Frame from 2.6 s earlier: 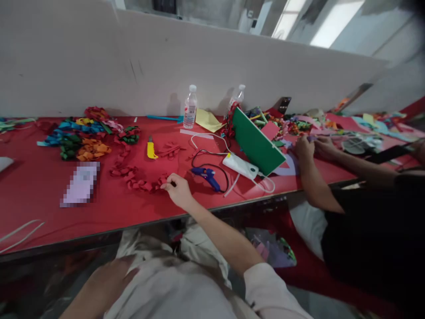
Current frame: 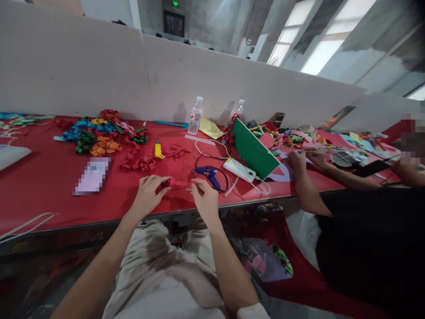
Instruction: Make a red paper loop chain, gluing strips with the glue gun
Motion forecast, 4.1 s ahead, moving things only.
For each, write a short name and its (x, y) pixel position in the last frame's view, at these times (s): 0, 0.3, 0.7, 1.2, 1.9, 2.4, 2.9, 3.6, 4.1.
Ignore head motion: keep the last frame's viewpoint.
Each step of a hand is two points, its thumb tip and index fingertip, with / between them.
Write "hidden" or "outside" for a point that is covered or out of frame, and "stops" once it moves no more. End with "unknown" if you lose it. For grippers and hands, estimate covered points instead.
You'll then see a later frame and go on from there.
blue glue gun: (210, 175) (210, 175) (210, 175) (210, 175) (210, 175) (210, 175) (210, 175) (195, 190) (190, 190)
red paper strip: (178, 184) (174, 184) (172, 182) (171, 182) (169, 181) (171, 184) (166, 184) stops
left hand: (168, 187)/(169, 178) (163, 180)/(165, 175) (164, 179)/(163, 172) (167, 182)/(161, 171) (169, 184)/(166, 175) (171, 185)/(169, 177) (165, 185)/(161, 176) stops
right hand: (192, 185)/(190, 182) (185, 185)/(183, 182) (180, 185)/(178, 179) (177, 183)/(172, 179) (176, 184)/(173, 180) (172, 190)/(169, 191) (206, 187)/(209, 184) (193, 198)/(196, 196) (187, 198)/(192, 197)

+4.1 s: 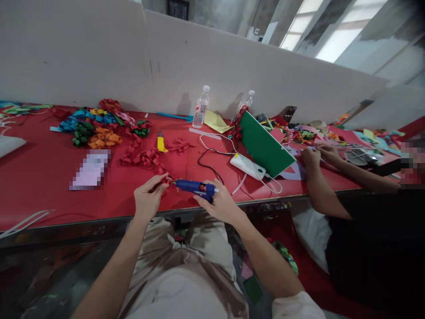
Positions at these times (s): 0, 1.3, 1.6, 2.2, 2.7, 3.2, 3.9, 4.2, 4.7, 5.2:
blue glue gun: (197, 188) (199, 189) (199, 189) (198, 190) (199, 190) (199, 189) (218, 175) stops
right hand: (194, 197)/(199, 195) (196, 198)/(200, 197) (196, 198)/(200, 197) (195, 198)/(200, 197) (196, 197)/(201, 198) (196, 198)/(202, 199) (218, 181)/(221, 178) (193, 193)/(197, 183) (171, 185)/(173, 181) (173, 186)/(172, 183)

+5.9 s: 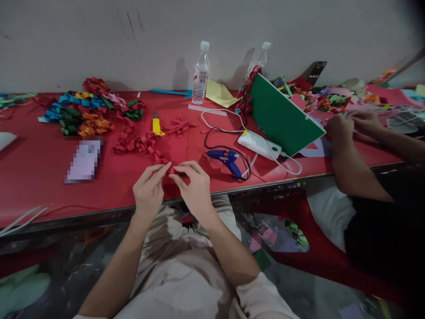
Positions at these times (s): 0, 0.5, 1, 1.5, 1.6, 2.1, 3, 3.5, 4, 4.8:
red paper loop chain: (138, 145) (137, 145) (137, 145) (132, 143) (132, 143) (134, 144) (131, 148) (119, 144) (130, 149) (132, 147)
left hand: (162, 175)/(170, 163) (171, 174)/(172, 168) (168, 172)/(167, 171) (169, 175)/(169, 174) (168, 174)/(168, 173) (170, 174)/(169, 174) (176, 178)/(176, 162) (163, 169)/(164, 157) (171, 177)/(172, 167) (171, 181)/(173, 171)
right hand: (172, 173)/(171, 170) (180, 171)/(172, 167) (174, 172)/(172, 172) (176, 174)/(176, 175) (175, 174)/(175, 175) (176, 174)/(176, 174) (173, 173)/(181, 177) (163, 162)/(171, 170) (171, 175)/(177, 178) (171, 181)/(175, 181)

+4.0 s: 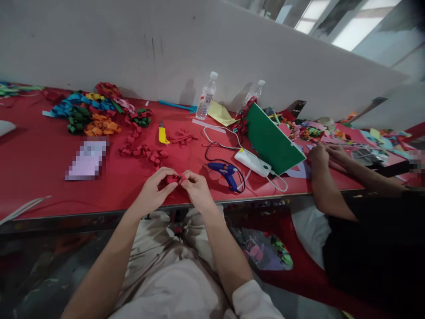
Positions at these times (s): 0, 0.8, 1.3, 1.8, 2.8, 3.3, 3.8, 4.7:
red paper loop chain: (142, 152) (145, 150) (144, 152) (140, 110) (141, 125) stops
red paper strip: (180, 178) (181, 181) (180, 169) hidden hidden hidden hidden hidden
left hand: (178, 181)/(178, 172) (177, 185)/(180, 176) (168, 180)/(169, 154) (146, 105)/(137, 110) (155, 174)/(155, 164) (159, 179)/(165, 169) (164, 182)/(168, 173) (163, 171)/(165, 163)
right hand: (180, 180)/(182, 183) (179, 185)/(180, 186) (179, 171)/(183, 177) (155, 58)/(155, 72) (153, 159)/(154, 168) (183, 149)/(181, 152) (184, 140)/(188, 136) (189, 169)/(188, 177)

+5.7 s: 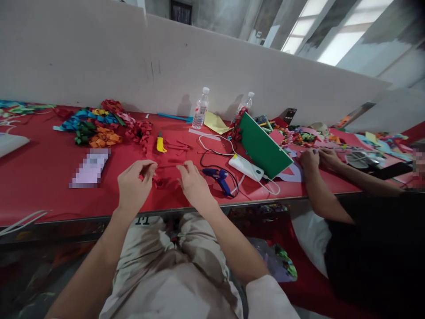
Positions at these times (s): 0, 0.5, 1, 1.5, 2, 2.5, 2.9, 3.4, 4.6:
red paper strip: (158, 178) (162, 182) (178, 186) (177, 183) (164, 183) (168, 175) (166, 177) (165, 179) (163, 180)
left hand: (156, 167)/(155, 165) (163, 185)/(162, 191) (160, 185)/(160, 180) (164, 183)/(164, 174) (157, 177)/(159, 173) (163, 180)/(164, 174) (160, 178)/(159, 170) (165, 182)/(163, 174) (160, 180)/(159, 175)
right hand: (182, 177)/(178, 169) (165, 170)/(159, 173) (182, 186)/(179, 185) (179, 186)/(176, 185) (166, 182)/(171, 179) (177, 177)/(171, 164) (171, 180)/(170, 174) (169, 184)/(165, 181) unknown

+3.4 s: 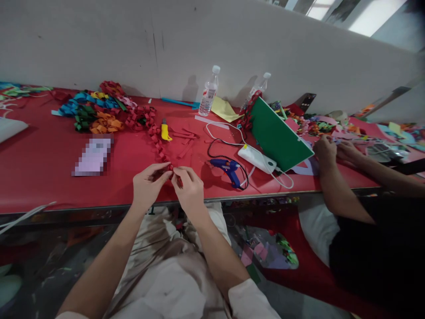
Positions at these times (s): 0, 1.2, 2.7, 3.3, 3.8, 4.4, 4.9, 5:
blue glue gun: (227, 167) hidden (197, 180) (198, 181) (199, 181) (203, 179) (201, 179) (199, 180)

